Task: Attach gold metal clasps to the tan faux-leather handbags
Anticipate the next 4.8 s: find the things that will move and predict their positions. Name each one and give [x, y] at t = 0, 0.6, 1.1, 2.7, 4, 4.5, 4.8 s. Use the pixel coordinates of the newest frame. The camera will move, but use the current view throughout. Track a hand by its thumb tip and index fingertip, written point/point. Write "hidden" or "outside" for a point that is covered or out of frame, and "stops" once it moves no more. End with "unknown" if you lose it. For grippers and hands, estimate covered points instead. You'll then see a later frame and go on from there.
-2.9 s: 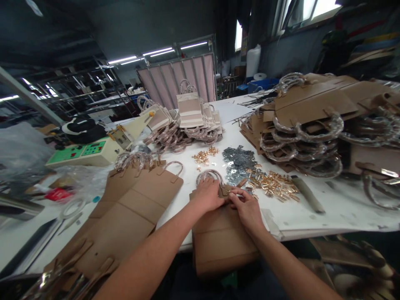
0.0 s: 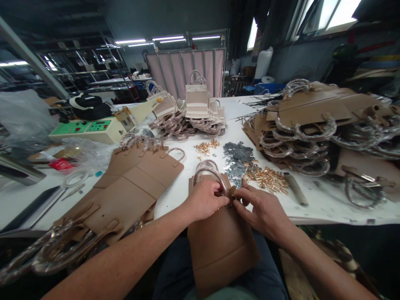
tan faux-leather handbag: [220, 235] [220, 235] [224, 239] [194, 176] [208, 188] [209, 195] [209, 194]
right hand: [237, 201]/[236, 202] [236, 204]/[234, 205] [237, 210]/[235, 180] [211, 173]/[207, 172] [207, 135]/[208, 135] [205, 156]/[203, 153] [204, 155]/[201, 153]

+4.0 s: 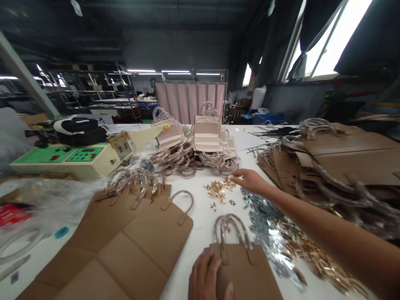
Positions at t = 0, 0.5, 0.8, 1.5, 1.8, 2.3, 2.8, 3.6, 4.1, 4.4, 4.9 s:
tan faux-leather handbag: [242, 277] [249, 298] outside outside outside outside outside outside outside outside outside
gold twist-lock clasp: hidden hidden [224, 201] [233, 293] [231, 295] outside [233, 297] [258, 273] [275, 271] [277, 278] outside
left hand: [220, 280]/[220, 261] outside/[222, 295] outside/[225, 297] outside/[232, 288] outside/[232, 291] outside/[236, 292] outside/[234, 287] [230, 290]/[219, 262] outside/[254, 292] outside outside
right hand: [232, 178]/[230, 176] [227, 207]/[223, 201] [228, 207]/[223, 202] outside/[234, 281] outside/[235, 296] outside outside/[235, 293] [265, 273]/[261, 268] [281, 272]/[277, 268] [285, 280]/[280, 273] outside

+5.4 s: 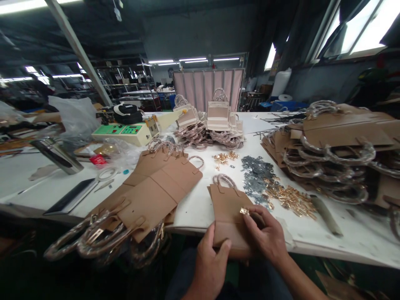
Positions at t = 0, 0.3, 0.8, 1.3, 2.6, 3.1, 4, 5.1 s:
tan faux-leather handbag: [234, 220] [263, 278] [257, 274] [234, 260] [236, 234] [238, 226] stops
gold twist-lock clasp: [244, 212] [250, 216] [266, 220] [272, 225] [242, 208] [245, 208] [238, 205] [238, 206]
left hand: [226, 240]/[215, 221] [249, 268]/[258, 263] [260, 261]/[260, 244] [194, 258]/[203, 241] [224, 222]/[214, 205] [236, 209]/[238, 206] [230, 206]/[233, 205] [231, 208]/[233, 207]
right hand: [247, 215]/[247, 211] [256, 225]/[251, 214] [274, 222]/[269, 220] [277, 226]/[273, 224] [241, 210]/[240, 208] [247, 209]/[246, 206] [242, 206]/[235, 205] [243, 207]/[237, 208]

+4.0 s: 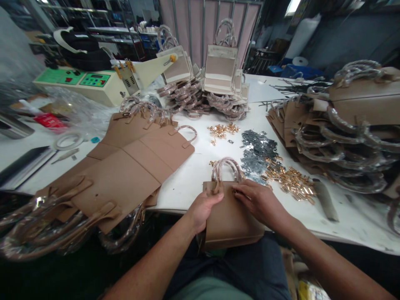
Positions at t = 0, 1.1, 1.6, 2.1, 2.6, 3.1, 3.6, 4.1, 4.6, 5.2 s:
right hand: [238, 192]/[230, 190] [239, 193]/[232, 194] [236, 194]/[232, 195] [239, 195]/[231, 193] [238, 196]/[230, 194] [235, 196]/[232, 197] [236, 197]/[235, 201] [236, 197]/[230, 197] [239, 196]/[236, 199] [236, 198]/[238, 203]

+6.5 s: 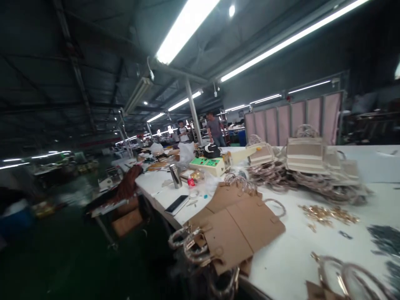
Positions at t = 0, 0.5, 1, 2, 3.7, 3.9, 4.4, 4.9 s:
small gold strap loop: hidden hidden hidden hidden hidden outside outside [342, 299]

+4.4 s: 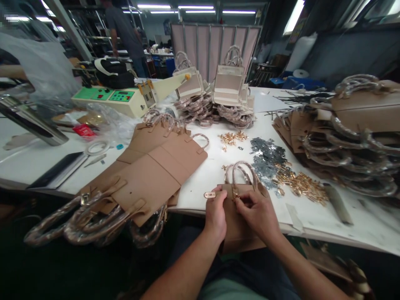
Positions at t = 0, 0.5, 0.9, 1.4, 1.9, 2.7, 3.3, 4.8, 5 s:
tan faux-leather handbag: [242, 220] [241, 220] [242, 220] [243, 222] [246, 218] [253, 217] stops
gold twist-lock clasp: hidden hidden hidden hidden hidden [248, 191] [264, 204] hidden hidden
small gold strap loop: [236, 196] [233, 194] [233, 194] [232, 193] [230, 187] hidden hidden hidden hidden
small silver backing plate: hidden hidden hidden hidden hidden [284, 190] hidden [268, 194] [269, 196]
left hand: [226, 191]/[227, 187] [226, 193]/[227, 188] [227, 191]/[228, 188] [229, 191]/[231, 190] [229, 188]/[229, 186] [236, 189]/[222, 176] [261, 186]/[264, 188] [259, 201]/[255, 189] [261, 202]/[257, 189]
right hand: [236, 198]/[237, 200] [233, 198]/[234, 200] [235, 197]/[233, 194] [235, 198]/[233, 199] [233, 194]/[230, 183] [286, 191]/[287, 192] [267, 207]/[260, 202] [272, 198]/[268, 198] [272, 198]/[269, 199]

